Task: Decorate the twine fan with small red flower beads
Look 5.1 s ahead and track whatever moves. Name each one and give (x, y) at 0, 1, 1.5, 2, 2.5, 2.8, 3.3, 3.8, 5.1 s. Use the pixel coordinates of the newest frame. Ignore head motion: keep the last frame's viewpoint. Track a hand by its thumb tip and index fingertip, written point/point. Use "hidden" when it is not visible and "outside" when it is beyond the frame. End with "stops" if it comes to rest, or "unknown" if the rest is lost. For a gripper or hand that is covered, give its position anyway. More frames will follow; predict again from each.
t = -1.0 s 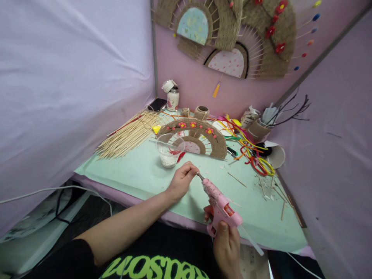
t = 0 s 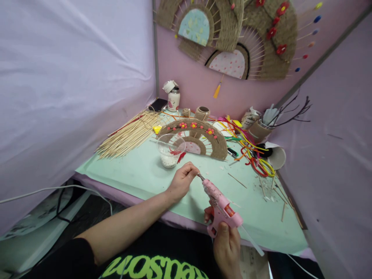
pink hot glue gun: (221, 208) (221, 208) (237, 211) (227, 186) (231, 189) stops
left hand: (199, 168)/(199, 176) (199, 168)/(198, 176) (196, 165)/(196, 173) (225, 127)/(219, 137) (230, 102)/(220, 104) (221, 108)/(213, 108) (215, 111)/(210, 114) (218, 117)/(212, 117) (217, 117)/(212, 117)
right hand: (221, 219)/(208, 212) (220, 219)/(207, 213) (234, 220)/(218, 208) (229, 191)/(229, 186) (249, 154)/(244, 145) (234, 140)/(229, 134) (228, 138)/(223, 134) (229, 138)/(224, 138) (230, 138)/(223, 138)

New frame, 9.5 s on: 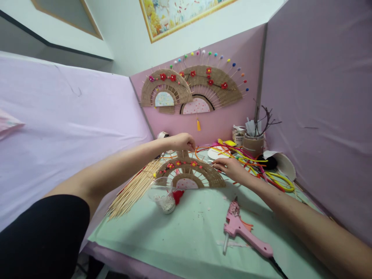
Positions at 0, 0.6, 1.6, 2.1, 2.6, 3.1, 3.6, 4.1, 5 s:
left hand: (192, 150)/(194, 152) (191, 151)/(193, 151) (189, 133)/(190, 131) (188, 186)/(189, 192) (197, 187)/(200, 183) (192, 186)/(189, 172) stops
right hand: (214, 165)/(211, 167) (214, 165)/(212, 167) (215, 167)/(212, 163) (219, 155)/(217, 153) (195, 151)/(195, 152) (192, 152)/(193, 151) stops

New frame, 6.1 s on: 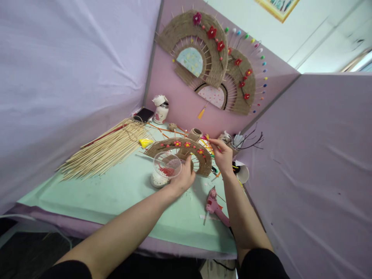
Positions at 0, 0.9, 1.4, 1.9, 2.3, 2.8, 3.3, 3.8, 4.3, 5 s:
small white bead: hidden hidden hidden hidden (189, 206) (192, 213) (196, 204) (200, 208) stops
left hand: (192, 171)/(189, 155) (192, 170)/(190, 155) (201, 184)/(204, 178) unknown
right hand: (212, 143)/(208, 141) (221, 142)/(221, 135) (265, 200)/(265, 191) (254, 248)/(208, 256) (219, 221)/(216, 215) (198, 211)/(195, 208) (203, 207)/(202, 208) (203, 211)/(201, 206) (205, 212)/(200, 206) (201, 215)/(198, 202)

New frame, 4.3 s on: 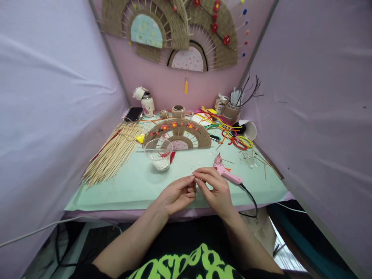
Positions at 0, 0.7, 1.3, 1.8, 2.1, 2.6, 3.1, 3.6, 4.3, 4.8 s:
pink hot glue gun: (223, 170) (223, 170) (223, 170) (223, 170) (223, 170) (223, 170) (221, 169) (247, 159) (235, 163) (247, 162)
small white bead: (194, 176) (193, 177) (189, 170) (201, 165) (202, 167) (200, 165) (195, 163) (195, 161) (205, 148) (204, 149)
left hand: (194, 177)/(193, 178) (193, 175)/(191, 178) (190, 169)/(186, 171) (201, 164)/(198, 165) (202, 167)/(201, 169) (201, 165)/(197, 167) (196, 162)/(192, 164) (195, 161)/(192, 162) (206, 148)/(202, 149) (204, 150)/(201, 151)
right hand: (199, 178)/(192, 175) (197, 181)/(189, 172) (224, 167)/(221, 160) (209, 166)/(209, 154) (206, 168)/(207, 156) (218, 165)/(220, 155) (224, 175)/(225, 169) (247, 163)/(240, 161) (238, 168)/(226, 166) (244, 167)/(236, 164)

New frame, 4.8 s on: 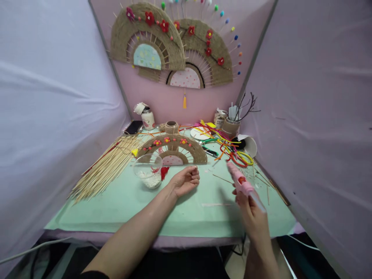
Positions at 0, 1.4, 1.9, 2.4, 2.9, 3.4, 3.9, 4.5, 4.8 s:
pink hot glue gun: (242, 184) (232, 187) (232, 187) (236, 185) (252, 180) (228, 188) (229, 193) stops
small white bead: (196, 167) (128, 193) (160, 199) (189, 174) (202, 166) (199, 168) stops
left hand: (196, 168)/(193, 169) (125, 194)/(120, 199) (159, 200)/(155, 204) (189, 174)/(186, 176) (201, 166)/(199, 167) (200, 168)/(196, 170) (201, 169)/(198, 171) stops
right hand: (239, 191)/(232, 186) (193, 132)/(195, 127) (240, 191)/(243, 183) (238, 191)/(242, 190) (252, 186)/(241, 185) (229, 198)/(216, 192) (230, 203)/(217, 197) stops

